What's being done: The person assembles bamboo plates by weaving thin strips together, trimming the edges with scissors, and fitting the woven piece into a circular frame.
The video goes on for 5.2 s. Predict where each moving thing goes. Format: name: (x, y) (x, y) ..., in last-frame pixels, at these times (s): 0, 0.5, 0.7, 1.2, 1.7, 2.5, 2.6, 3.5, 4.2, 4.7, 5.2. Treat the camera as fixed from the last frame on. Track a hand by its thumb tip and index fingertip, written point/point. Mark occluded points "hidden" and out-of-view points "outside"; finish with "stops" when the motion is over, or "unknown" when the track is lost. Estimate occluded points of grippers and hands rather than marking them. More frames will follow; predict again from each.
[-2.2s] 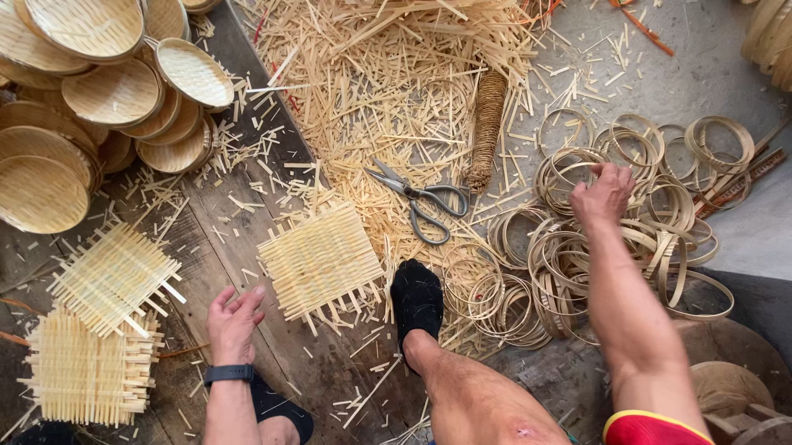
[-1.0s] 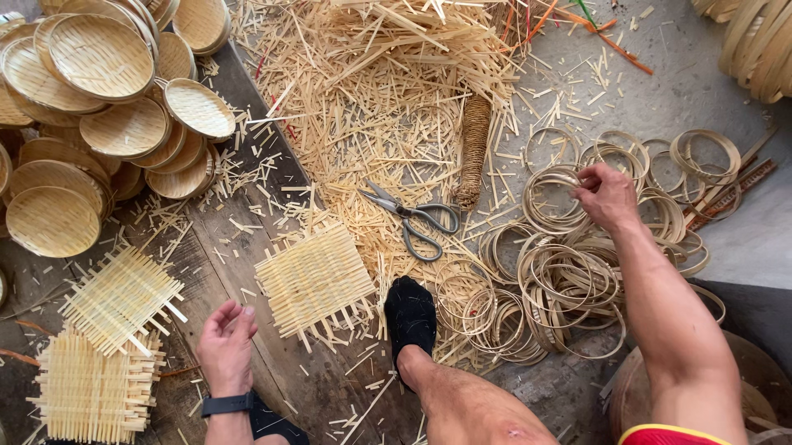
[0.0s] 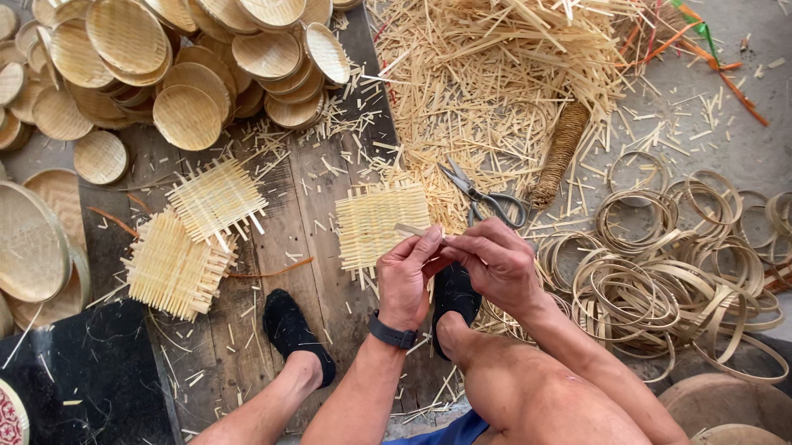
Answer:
thin bamboo hoop: (427, 236) (418, 243) (414, 242) (416, 255) (426, 299) (393, 238) (393, 239) (376, 227) (387, 225) (392, 223) (400, 235)
left hand: (431, 234)/(441, 234) (415, 238)/(422, 237) (419, 240)/(427, 241) (406, 232)/(423, 236) (364, 214)/(405, 271) (331, 206)/(358, 210) (334, 210)/(351, 217) (331, 202)/(339, 221) (357, 227)/(353, 221) (365, 224)/(357, 220) (372, 235)/(365, 232)
right hand: (448, 249)/(453, 237) (442, 259)/(447, 239) (439, 252)/(443, 244) (425, 262)/(419, 235) (407, 274)/(393, 261) (423, 203)/(411, 209) (430, 194)/(414, 213) (414, 189)/(415, 224) (417, 212)/(421, 208) (420, 211)/(424, 206) (427, 223)/(429, 219)

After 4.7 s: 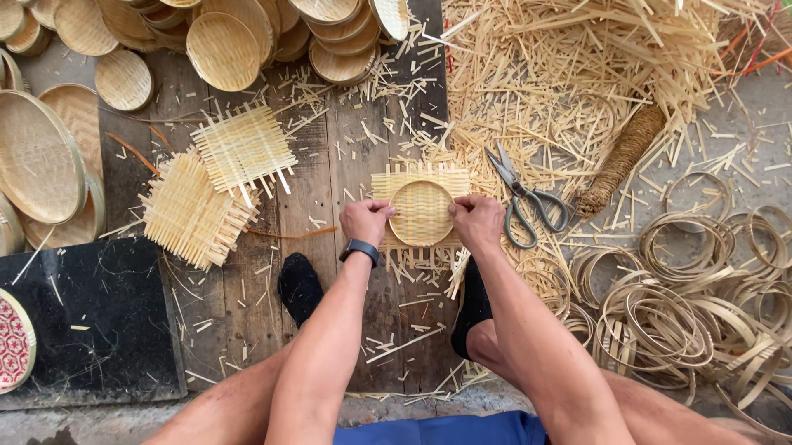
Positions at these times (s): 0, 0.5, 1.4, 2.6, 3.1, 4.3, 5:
woven bamboo mat: (421, 210) (421, 210) (421, 210) (453, 194) (454, 196) (437, 176) (444, 182)
thin bamboo hoop: (421, 213) (425, 225) (431, 213) (447, 201) (450, 199) hidden hidden
metal scissors: (521, 194) (521, 194) (521, 194) (521, 194) (521, 194) (537, 181) (503, 193)
left hand: (392, 209)/(385, 203) (395, 220)/(388, 215) (403, 208)/(397, 204) (447, 163)/(439, 177) (452, 172)/(445, 165) (436, 198)/(440, 173) (444, 200)/(430, 171)
right hand: (454, 206)/(458, 201) (456, 218)/(459, 214) (466, 209)/(472, 201) (474, 179)/(476, 193) (475, 173)/(481, 193) (534, 211)/(539, 201) (506, 215)/(526, 206)

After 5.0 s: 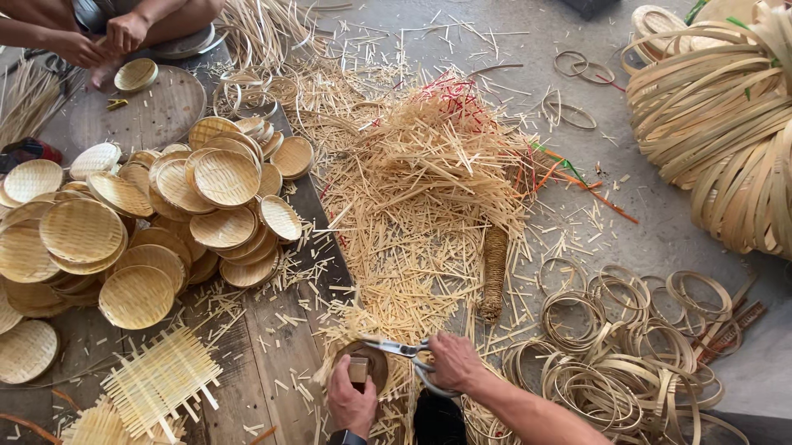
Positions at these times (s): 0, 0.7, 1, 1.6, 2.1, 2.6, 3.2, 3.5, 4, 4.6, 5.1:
thin bamboo hoop: hidden hidden hidden hidden hidden hidden (343, 381) (345, 387) (347, 388) (343, 390) (348, 401)
metal scissors: (415, 352) (408, 350) (409, 346) (402, 348) (396, 350) (398, 350) (396, 353) (389, 359) (391, 359) (403, 351) (422, 331)
round wooden mold with knob: (360, 368) (359, 371) (355, 370) (356, 378) (353, 379) (349, 379) (342, 384) (345, 388) (346, 390) (343, 390) (349, 400)
left hand: (367, 379)/(345, 357) (354, 388)/(355, 353) (369, 385)/(356, 357) (363, 386)/(350, 360) (365, 385)/(355, 360) (358, 387)/(341, 362) (354, 399)/(331, 369) (351, 398)/(336, 374) (345, 405)/(346, 375) (352, 403)/(351, 375) (329, 388)/(322, 381)
right hand: (426, 370)/(439, 353) (423, 358)/(432, 339) (432, 345)/(436, 335) (415, 355)/(424, 335) (414, 358)/(420, 337) (408, 353)/(420, 341) (422, 349)/(430, 343) (407, 355)/(415, 342) (413, 355)/(425, 348) (422, 355)/(437, 349) (401, 370)/(405, 352)

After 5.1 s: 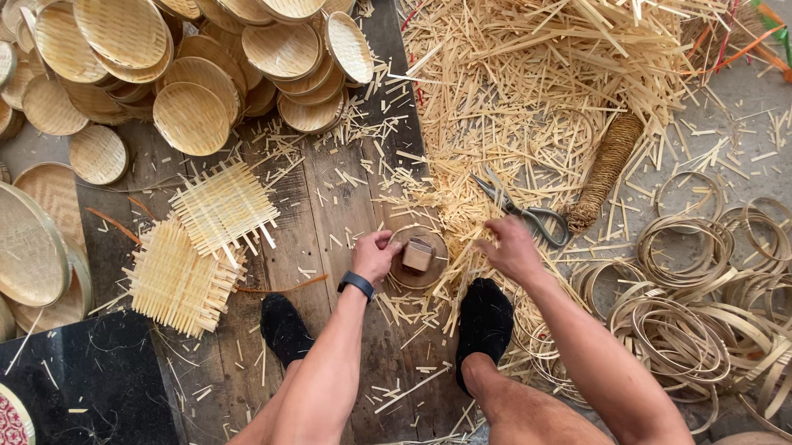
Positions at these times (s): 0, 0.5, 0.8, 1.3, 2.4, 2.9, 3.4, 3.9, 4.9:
woven bamboo mat: hidden hidden (424, 263) (414, 274) (271, 145) hidden hidden hidden hidden
thin bamboo hoop: (416, 257) (423, 263) (425, 260) (414, 273) (271, 145) hidden hidden hidden hidden
round wooden mold with knob: (417, 257) (423, 263) (424, 258) (417, 271) (446, 269) (420, 267) (403, 265) (406, 262) hidden
woven bamboo mat: (224, 208) (224, 208) (224, 208) (224, 208) (224, 208) (224, 208) (224, 208) (171, 235) (396, 282)
left hand: (400, 242)/(394, 233) (405, 245)/(402, 241) (399, 261)/(405, 256) (396, 269)/(399, 267) (241, 163)/(260, 164) (405, 257)/(414, 264) (256, 230)/(267, 241) (243, 246)/(254, 249) (352, 258)/(362, 259)
right hand: (478, 246)/(486, 229) (441, 245)/(449, 248) (445, 261)/(448, 266) (444, 260)/(457, 270) (462, 263)/(455, 280) (441, 264)/(426, 278) (422, 265)/(420, 271) (435, 261)/(432, 268) (451, 269)/(444, 247)

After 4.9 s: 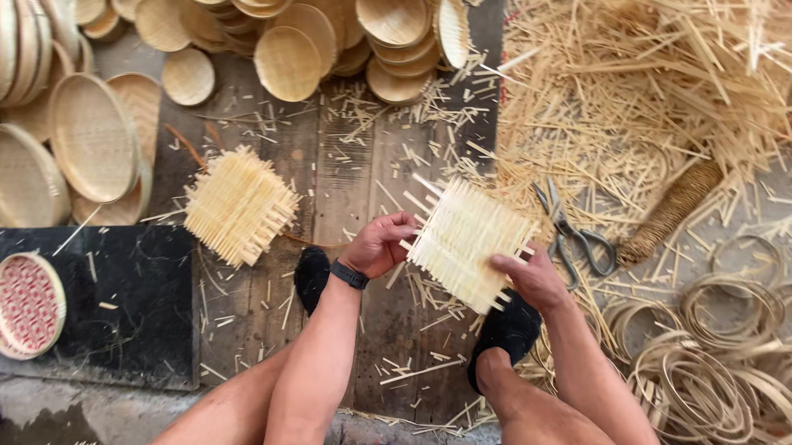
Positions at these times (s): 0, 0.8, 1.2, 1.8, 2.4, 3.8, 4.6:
woven bamboo mat: (470, 244) (442, 251) (451, 254) (466, 250) (479, 257) (461, 257) (456, 256)
left hand: (407, 222)/(415, 225) (417, 250)/(415, 235) (422, 257)/(420, 237) (432, 249)/(437, 224) (468, 267)/(486, 225) (429, 254)/(404, 224) (423, 258)/(415, 247)
right hand: (498, 259)/(493, 238) (482, 259)/(485, 255) (482, 260)/(486, 253) (493, 272)/(507, 260) (514, 272)/(512, 269) (490, 251)/(499, 239) (484, 267)/(494, 267)

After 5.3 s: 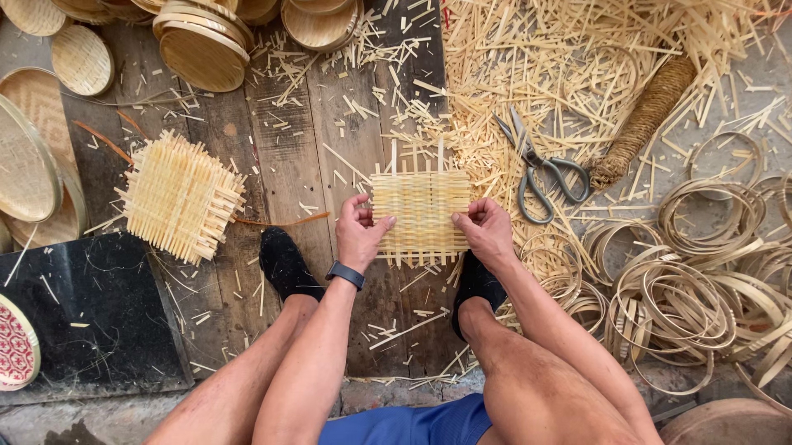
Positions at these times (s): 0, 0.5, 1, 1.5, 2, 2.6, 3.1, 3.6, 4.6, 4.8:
thin bamboo hoop: hidden hidden hidden (530, 247) (470, 248) (455, 275) (425, 218) (420, 239) (409, 209) (409, 205)
left hand: (391, 219)/(368, 198) (393, 220)/(374, 198) (379, 220)/(350, 197) (531, 211)/(513, 167) (449, 201)/(452, 204) (410, 180)/(434, 227) (359, 177)/(382, 189) (376, 188)/(371, 216) (375, 203)/(371, 198) (375, 200)/(371, 196)
right hand: (454, 215)/(465, 212) (477, 212)/(487, 205) (571, 251)/(573, 252) (549, 209)/(558, 203) (501, 221)/(493, 198) (435, 247)/(436, 233) (487, 185)/(461, 191) (448, 186)/(469, 227) (437, 203)/(444, 193) (438, 198)/(443, 191)

